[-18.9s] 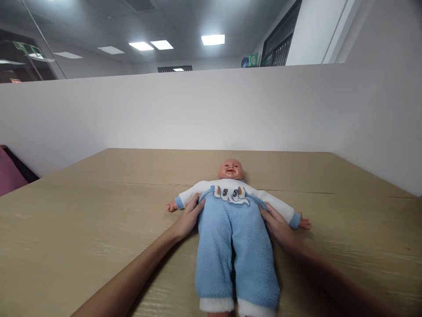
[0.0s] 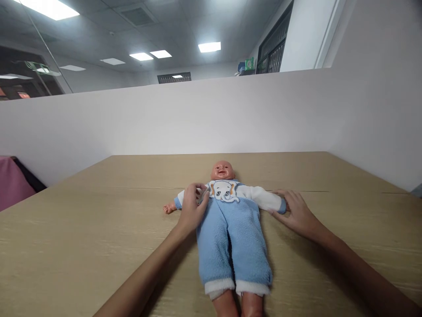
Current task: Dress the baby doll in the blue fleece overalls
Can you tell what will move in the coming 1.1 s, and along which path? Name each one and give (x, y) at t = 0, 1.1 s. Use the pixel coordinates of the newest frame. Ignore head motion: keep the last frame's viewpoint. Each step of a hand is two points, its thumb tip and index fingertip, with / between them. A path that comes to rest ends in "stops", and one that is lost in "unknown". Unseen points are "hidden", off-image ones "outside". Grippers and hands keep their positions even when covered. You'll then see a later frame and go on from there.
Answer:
left hand: (210, 193)/(208, 190) (255, 195)/(249, 188)
right hand: (273, 210)/(273, 195) (267, 208)/(283, 184)

